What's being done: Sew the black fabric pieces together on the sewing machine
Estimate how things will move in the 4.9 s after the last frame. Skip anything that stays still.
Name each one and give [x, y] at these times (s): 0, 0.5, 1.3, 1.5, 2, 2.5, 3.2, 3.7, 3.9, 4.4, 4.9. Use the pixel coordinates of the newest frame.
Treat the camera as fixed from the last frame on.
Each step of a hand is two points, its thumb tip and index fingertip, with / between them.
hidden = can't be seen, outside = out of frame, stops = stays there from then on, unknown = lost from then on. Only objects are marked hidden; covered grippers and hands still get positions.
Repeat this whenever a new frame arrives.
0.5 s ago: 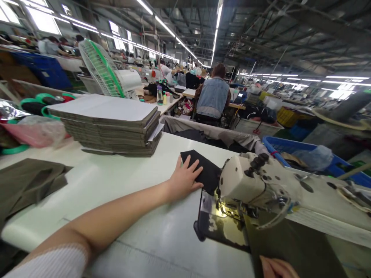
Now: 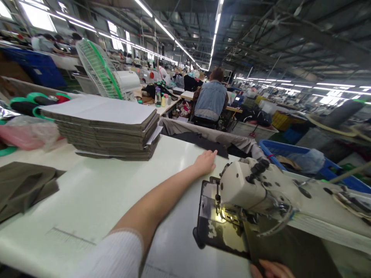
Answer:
black fabric piece with olive backing: [293, 251] [290, 255] [288, 240] [287, 242] [282, 235] [283, 236] [286, 240] [290, 243] [297, 246] outside [199, 250]
left hand: [216, 164]/[215, 156] [181, 197]/[190, 193] [178, 203]/[183, 199] [179, 204]/[184, 200] [180, 205]/[183, 199] [179, 205]/[182, 198] outside outside [287, 277]/[298, 257] outside [179, 236]/[173, 247]

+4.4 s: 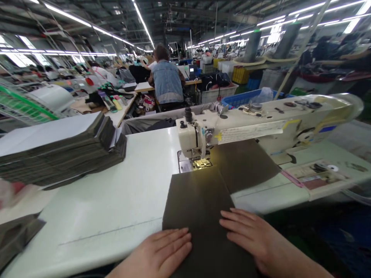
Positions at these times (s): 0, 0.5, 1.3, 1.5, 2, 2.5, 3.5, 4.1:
black fabric piece with olive backing: [200, 216] [183, 196] [182, 198] [182, 198] [179, 200] [179, 204] [178, 204] [181, 200]
left hand: [176, 263]/[197, 248] [163, 196]/[163, 205] [157, 197]/[159, 201] [158, 198]/[160, 200] [154, 190]/[153, 196] [152, 197]/[151, 203] [154, 198]/[168, 189] [178, 199]/[179, 184]
right hand: [251, 244]/[223, 241] [204, 194]/[206, 200] [203, 189]/[199, 188] [204, 189]/[200, 188] [202, 190]/[199, 189] [201, 194]/[200, 191] [203, 194]/[193, 191] [190, 198]/[183, 187]

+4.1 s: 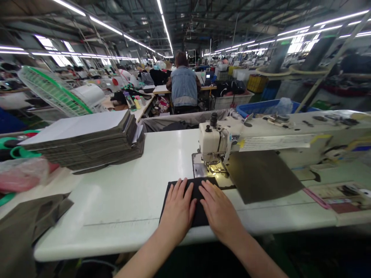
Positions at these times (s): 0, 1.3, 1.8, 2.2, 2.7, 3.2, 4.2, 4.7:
black fabric piece with olive backing: [194, 201] [189, 184] [186, 177] [185, 162] [183, 157] [174, 164] [192, 195] [196, 197]
left hand: [191, 199]/[193, 184] [204, 187]/[206, 171] [200, 199]/[213, 195] [198, 175]/[208, 174] [197, 170]/[207, 169] [189, 174]/[194, 167] [183, 187]/[189, 175] [186, 188]/[188, 174]
right hand: [204, 200]/[197, 188] [210, 187]/[207, 178] [217, 197]/[212, 193] [210, 179]/[209, 176] [213, 189]/[210, 188] [219, 186]/[217, 188] [202, 187]/[194, 180] [211, 198]/[206, 181]

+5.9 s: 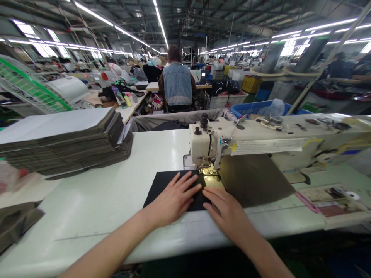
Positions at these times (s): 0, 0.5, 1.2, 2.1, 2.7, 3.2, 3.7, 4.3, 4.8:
black fabric piece with olive backing: [177, 190] [176, 189] [175, 172] [174, 161] [169, 152] stops
black fabric piece with olive backing: [254, 179] [255, 178] [256, 172] [257, 170] [260, 176] [206, 215] [186, 198] [185, 204] [184, 202]
left hand: [192, 201]/[203, 189] [192, 215]/[207, 209] [189, 193]/[202, 190] [189, 177]/[200, 174] [189, 173]/[192, 167] [188, 243]/[199, 243] [167, 192]/[167, 199] [165, 196]/[162, 203] [166, 193]/[165, 197]
right hand: [209, 201]/[203, 193] [245, 205]/[242, 210] [273, 188]/[275, 186] [269, 182]/[280, 169] [273, 203]/[270, 198] [220, 267]/[205, 243] [210, 195]/[212, 180] [208, 198]/[203, 196] [207, 195]/[203, 193]

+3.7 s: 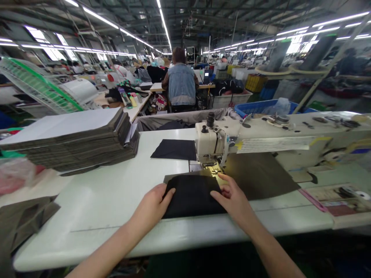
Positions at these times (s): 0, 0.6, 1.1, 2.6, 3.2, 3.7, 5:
black fabric piece with olive backing: [192, 195] [191, 200] [190, 199] [190, 200] [184, 188] [181, 186] [175, 160]
left hand: [173, 189]/[174, 196] [171, 193]/[168, 199] [173, 190]/[171, 194] [197, 207]/[198, 185] [202, 196]/[206, 177] [199, 209]/[213, 203] [194, 172]/[198, 161]
right hand: [215, 192]/[217, 178] [213, 195]/[208, 194] [212, 193]/[208, 191] [214, 203]/[208, 193] [209, 192]/[204, 185] [215, 205]/[209, 200] [213, 194]/[211, 194]

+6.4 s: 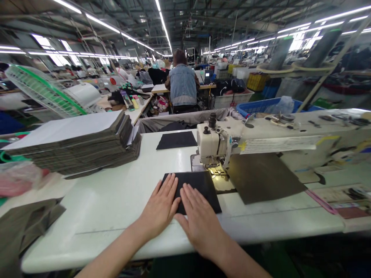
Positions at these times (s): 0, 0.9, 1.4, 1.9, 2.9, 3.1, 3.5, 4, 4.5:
black fabric piece with olive backing: [189, 192] [195, 211] [196, 210] [196, 210] [192, 208] [192, 209] [192, 209] [185, 210] [187, 194]
left hand: [177, 200]/[180, 181] [190, 207]/[187, 182] [191, 208]/[189, 184] [190, 207]/[187, 180] [178, 195]/[179, 175] [176, 194]/[181, 177] [194, 209]/[200, 199] [197, 215]/[202, 194] [205, 199]/[209, 181]
right hand: [177, 215]/[180, 191] [214, 187]/[212, 189] [213, 187]/[211, 191] [206, 191]/[210, 185] [212, 195]/[210, 187] [212, 196]/[210, 186] [213, 196]/[206, 194] [204, 210]/[199, 191] [212, 202]/[208, 191]

